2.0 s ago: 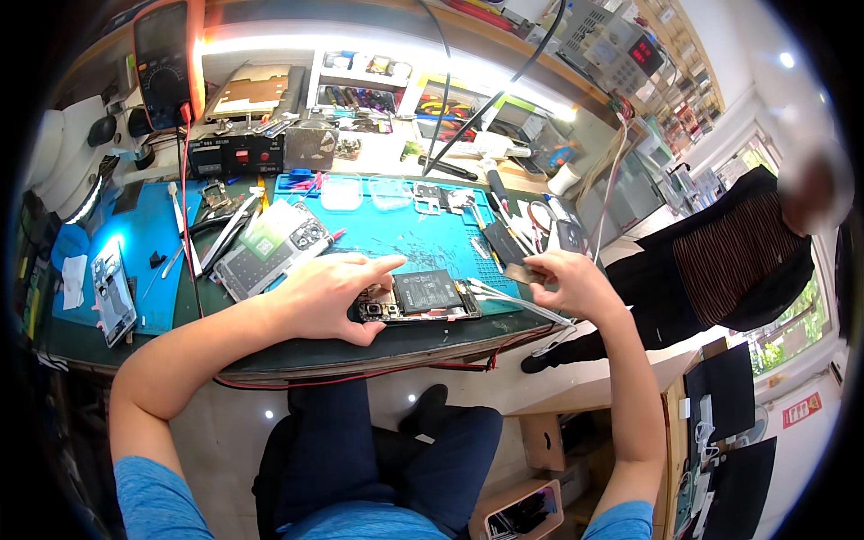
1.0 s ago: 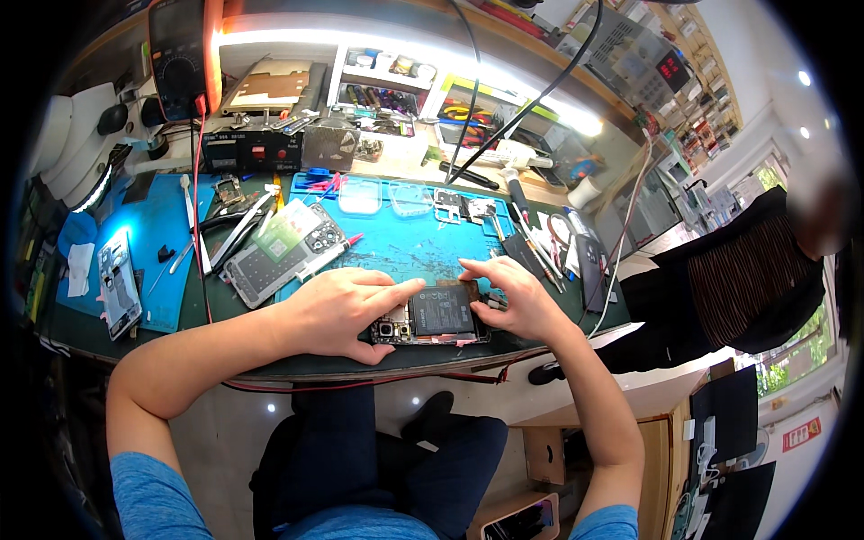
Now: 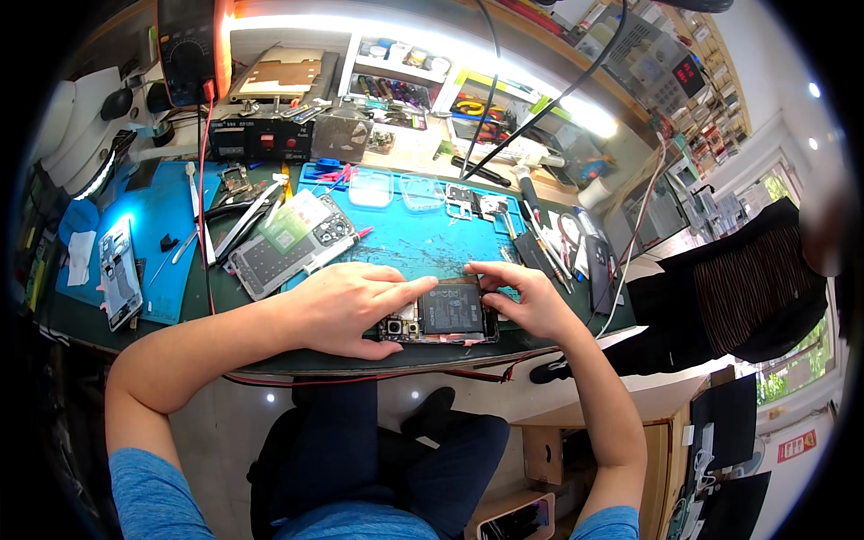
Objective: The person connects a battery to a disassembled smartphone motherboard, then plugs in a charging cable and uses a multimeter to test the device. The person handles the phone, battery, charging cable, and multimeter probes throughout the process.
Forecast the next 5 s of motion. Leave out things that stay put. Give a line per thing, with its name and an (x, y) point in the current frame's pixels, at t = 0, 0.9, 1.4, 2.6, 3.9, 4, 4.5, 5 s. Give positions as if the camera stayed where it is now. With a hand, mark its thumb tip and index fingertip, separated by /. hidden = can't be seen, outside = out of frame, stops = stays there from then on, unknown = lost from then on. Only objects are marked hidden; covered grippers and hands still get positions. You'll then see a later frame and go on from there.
disassembled black smartphone: (436, 315) (437, 315) (437, 315) (437, 317) (437, 298) (435, 289) (436, 277) (440, 280)
black phone battery: (451, 308) (452, 308) (451, 308) (448, 309) (446, 289) (442, 282) (451, 271) (455, 275)
white multi-head charging cable: (502, 294) hidden hidden (541, 312) stops
left hand: (392, 346)/(432, 279) (392, 346)/(433, 279) (392, 347)/(434, 279) (391, 343)/(430, 273) (377, 309)/(420, 238) (377, 301)/(414, 230) (384, 281)/(408, 224) (389, 284)/(413, 230)
right hand: (485, 301)/(470, 266) (494, 297)/(482, 265) (493, 299)/(479, 262) (542, 316)/(554, 292) (495, 424)/(512, 411) (494, 423)/(511, 411) (490, 422)/(507, 409) (477, 418)/(488, 405)

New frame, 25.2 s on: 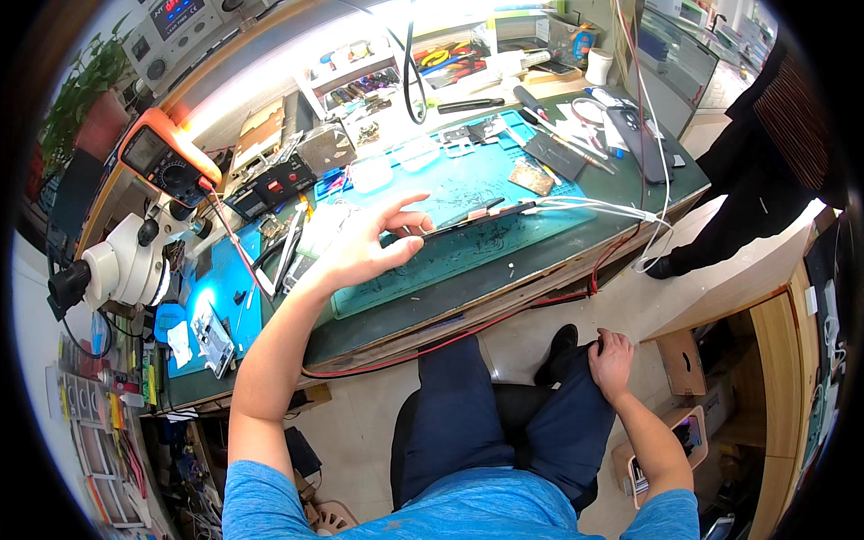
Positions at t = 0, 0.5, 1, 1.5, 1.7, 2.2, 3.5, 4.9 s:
disassembled black smartphone: (470, 219) (469, 228) (485, 250) (498, 248) (501, 247) (501, 249) (503, 251) (474, 203)
black phone battery: (475, 208) (473, 217) (492, 238) (505, 240) (509, 237) (521, 235) (520, 219) (468, 260)
left hand: (416, 246)/(426, 197) (422, 262)/(430, 197) (439, 297)/(444, 224) (444, 292)/(437, 210) (446, 298)/(442, 209) (449, 295)/(441, 204) (451, 295)/(441, 205) (548, 331)/(555, 304)
right hand: (597, 345)/(601, 332) (602, 346)/(605, 329) (526, 265)/(515, 213) (510, 261)/(475, 217) (513, 257)/(474, 217) (493, 222)/(476, 222) (492, 210)/(481, 201) (574, 304)/(577, 293)

